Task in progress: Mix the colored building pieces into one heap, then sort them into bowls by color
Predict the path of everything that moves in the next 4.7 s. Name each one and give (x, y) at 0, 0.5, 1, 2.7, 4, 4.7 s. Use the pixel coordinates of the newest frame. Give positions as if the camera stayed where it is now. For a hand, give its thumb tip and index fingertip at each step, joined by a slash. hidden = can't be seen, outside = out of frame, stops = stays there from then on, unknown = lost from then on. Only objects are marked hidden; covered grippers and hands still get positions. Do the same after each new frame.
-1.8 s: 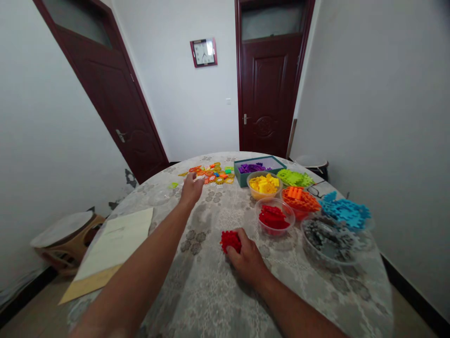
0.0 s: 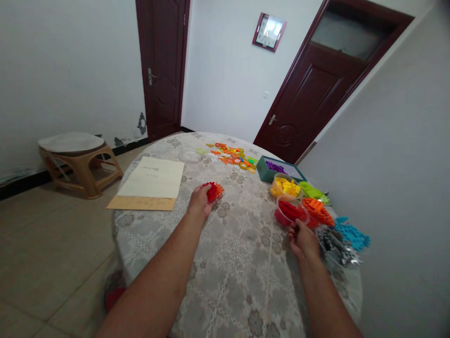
clear plastic bowl for red pieces: (291, 212) (260, 200) (265, 194) (293, 213) stops
left hand: (213, 186)/(209, 185) (210, 186)/(205, 183) (210, 189)/(205, 182) (206, 173)/(207, 168) (249, 214)/(252, 205) (236, 234)/(237, 213)
right hand: (295, 218)/(296, 224) (258, 209)/(260, 217) (259, 212)/(262, 221) (266, 223)/(264, 235) (283, 221)/(279, 218) (297, 230)/(292, 235)

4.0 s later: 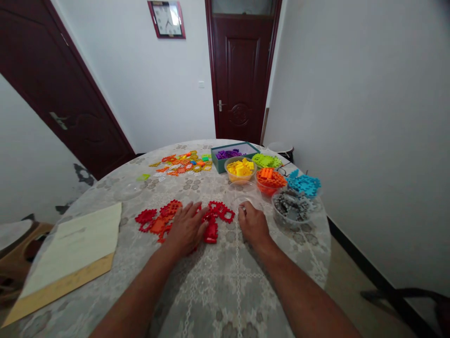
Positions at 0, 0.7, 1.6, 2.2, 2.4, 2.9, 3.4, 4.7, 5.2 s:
large clear plastic bowl for gray pieces: (292, 207) (292, 207) (293, 210) (221, 222) (206, 208) (194, 204) (220, 184) (297, 214) (311, 223)
left hand: (205, 223)/(208, 210) (199, 252)/(196, 227) (196, 243)/(194, 227) (179, 233)/(177, 222) (168, 232)/(167, 218) (168, 229)/(164, 216) (191, 238)/(193, 225) (210, 222)/(208, 212) (200, 218)/(196, 208)
right hand: (242, 209)/(240, 207) (245, 218)/(244, 224) (304, 219)/(305, 225) (234, 230)/(241, 240) (213, 213)/(219, 223) (198, 212)/(203, 216) (218, 205)/(225, 215) (307, 231)/(306, 243) (323, 233)/(321, 243)

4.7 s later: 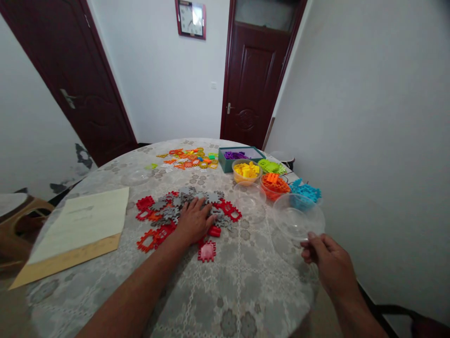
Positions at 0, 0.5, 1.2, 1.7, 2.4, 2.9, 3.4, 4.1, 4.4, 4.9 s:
large clear plastic bowl for gray pieces: (298, 218) (310, 228) stops
clear plastic bowl for orange pieces: (274, 188) (274, 188) (274, 188) (274, 185) (277, 182) (252, 170) (207, 187) (204, 181) (203, 178) (222, 167)
left hand: (214, 216)/(213, 207) (205, 212)/(201, 202) (203, 218)/(195, 208) (200, 217)/(194, 207) (200, 219)/(194, 211) (196, 218)/(191, 209) (176, 206)/(182, 197) (169, 198)/(172, 192) (177, 201)/(175, 190) (191, 209)/(195, 196)
right hand: (307, 233)/(305, 245) (321, 238)/(317, 247) (269, 192)/(269, 196) (270, 189)/(272, 194) (273, 188)/(276, 189) (253, 181)/(256, 183) (212, 197)/(214, 202) (205, 198)/(207, 204) (205, 197)/(207, 204) (222, 191)/(226, 198)

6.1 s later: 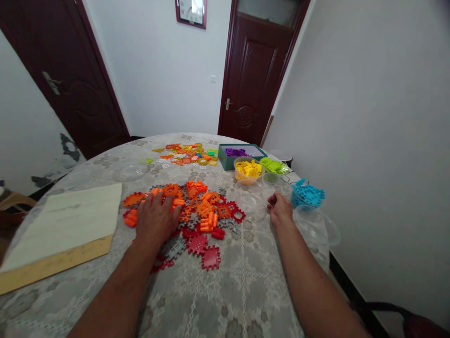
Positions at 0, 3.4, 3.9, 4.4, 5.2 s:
clear plastic bowl for blue pieces: (307, 196) (323, 190) (294, 183) (215, 199) (198, 169)
left hand: (180, 205)/(175, 197) (191, 217)/(190, 209) (201, 196)/(198, 191) (169, 192)/(175, 192) (166, 212)/(168, 199)
right hand: (277, 190)/(277, 196) (335, 200)/(335, 200) (314, 191)/(315, 197) (235, 198)/(239, 206) (211, 187)/(212, 192)

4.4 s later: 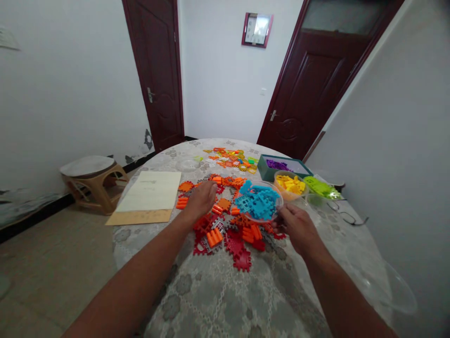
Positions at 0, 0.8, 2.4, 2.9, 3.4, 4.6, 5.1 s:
large clear plastic bowl for gray pieces: (380, 287) (380, 287) (380, 287) (382, 283) (385, 277) hidden hidden
clear plastic bowl for blue pieces: (259, 202) (246, 172) (374, 244) (373, 239) stops
left hand: (215, 186)/(218, 188) (210, 202)/(213, 192) (222, 201)/(216, 192) (242, 207)/(235, 196) (228, 208)/(225, 198) (229, 215)/(228, 209) (227, 211)/(225, 208)
right hand: (275, 207)/(277, 216) (252, 191)/(251, 195) (387, 255)/(390, 261) unknown

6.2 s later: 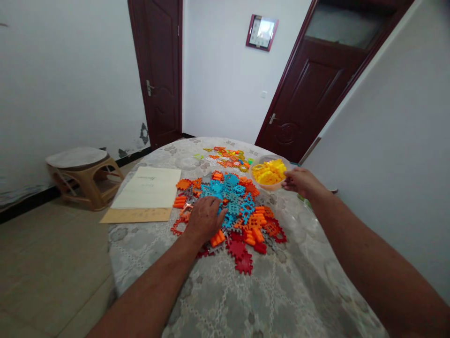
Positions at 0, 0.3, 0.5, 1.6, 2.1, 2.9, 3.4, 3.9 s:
clear plastic bowl for yellow pieces: (270, 173) (248, 177) (249, 175) (259, 159) (289, 176) (289, 188) (294, 193) (294, 193)
left hand: (225, 209)/(222, 204) (224, 208)/(216, 190) (225, 208)/(211, 187) (225, 209)/(214, 188) (225, 207)/(214, 190) (225, 208)/(218, 196) (228, 213)/(218, 207) (216, 212)/(218, 203)
right hand: (283, 175)/(287, 174) (261, 181)/(265, 182) unknown

